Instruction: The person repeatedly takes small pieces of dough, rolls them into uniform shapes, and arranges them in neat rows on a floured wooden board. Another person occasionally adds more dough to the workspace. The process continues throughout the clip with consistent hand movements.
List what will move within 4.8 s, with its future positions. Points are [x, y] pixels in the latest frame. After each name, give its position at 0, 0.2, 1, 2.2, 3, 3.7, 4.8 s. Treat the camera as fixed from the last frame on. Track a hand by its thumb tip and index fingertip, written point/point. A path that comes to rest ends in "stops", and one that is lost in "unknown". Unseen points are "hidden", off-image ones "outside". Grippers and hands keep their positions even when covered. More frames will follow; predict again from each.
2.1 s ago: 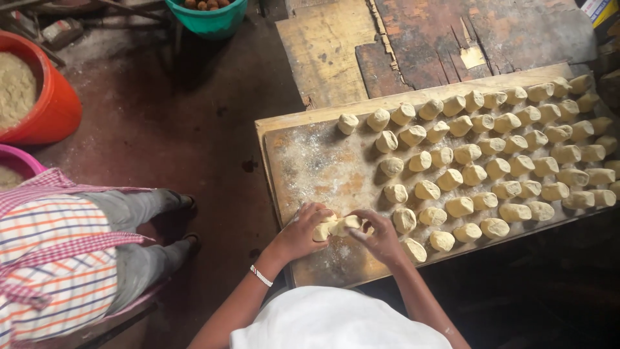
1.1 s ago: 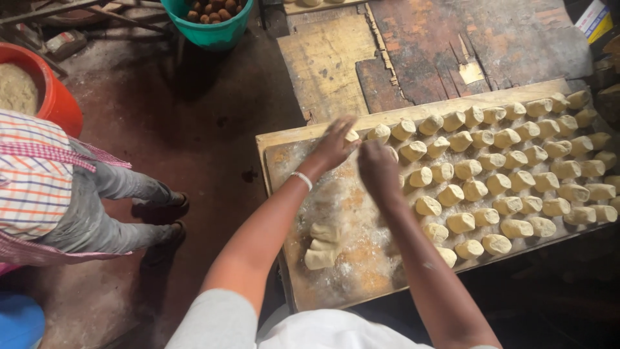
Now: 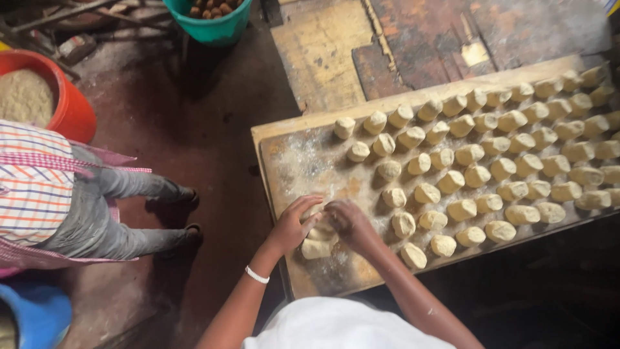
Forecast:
small pale dough piece: [316, 210] [324, 221] [377, 188] [361, 177] stops
small pale dough piece: [319, 234] [321, 235] [326, 238] [348, 236] [382, 236] [395, 242] [366, 206]
small pale dough piece: [316, 249] [319, 247] [314, 251] [332, 242] [334, 229] [330, 234] [345, 251]
left hand: [319, 217]/[321, 201] [328, 254]/[315, 207] [314, 240]/[322, 226] [344, 249]/[338, 229] [337, 241]/[334, 220] [369, 180]/[373, 167] [349, 259]/[347, 239]
right hand: [325, 223]/[324, 210] [326, 233]/[324, 210] [379, 186]/[376, 177] [355, 229]/[344, 227] [392, 226]/[377, 222] [401, 221]/[393, 223] [347, 253]/[353, 237]

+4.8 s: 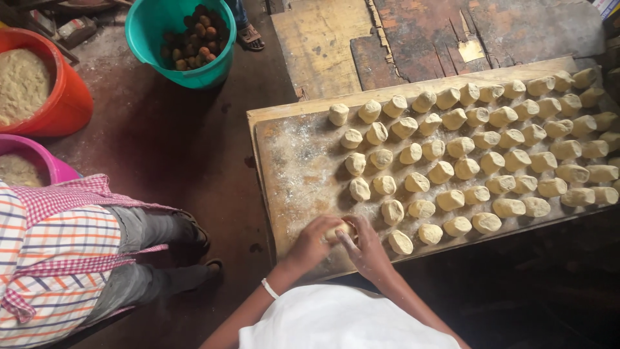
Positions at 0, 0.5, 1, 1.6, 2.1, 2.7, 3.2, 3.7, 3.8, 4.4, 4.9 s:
small pale dough piece: [337, 233] [366, 222] [385, 232] hidden hidden hidden [363, 211] [361, 214] [361, 213] [367, 215] [368, 214]
left hand: [341, 239]/[339, 220] [345, 225]/[347, 219] [369, 197]/[367, 184] [367, 195]/[369, 173] [367, 194]/[369, 180] [369, 195]/[370, 184] [350, 208]/[351, 203] [353, 218]/[359, 209] [354, 217]/[360, 208] [360, 223]/[362, 213] [373, 226]/[374, 218]
right hand: [339, 233]/[345, 218] [367, 220]/[360, 215] [373, 232]/[381, 223] [355, 213]/[370, 195] [358, 218]/[363, 202] [357, 219]/[365, 200] [357, 222]/[370, 204] [362, 226]/[372, 204] [367, 229]/[368, 211] [379, 230]/[382, 211] [385, 223]/[379, 217]

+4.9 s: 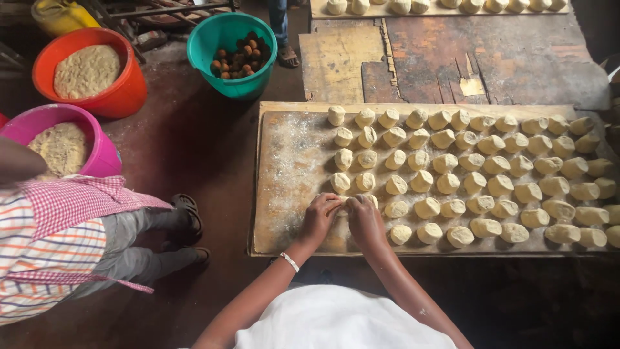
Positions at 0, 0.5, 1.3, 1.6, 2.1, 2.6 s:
small pale dough piece: [343, 205] [345, 205] [358, 214] stops
clump of cut dough pieces: hidden hidden [325, 172] [333, 183] [333, 176] [318, 177]
left hand: [339, 207]/[341, 200] [336, 214]/[336, 208] [317, 223]/[302, 198] [342, 214]/[329, 168] [332, 197]/[327, 174] [311, 214]/[313, 185]
right hand: [352, 208]/[348, 202] [366, 207]/[363, 199] [405, 283]/[401, 269] [407, 256]/[404, 245] [346, 158]/[339, 148] [325, 171]/[329, 155]

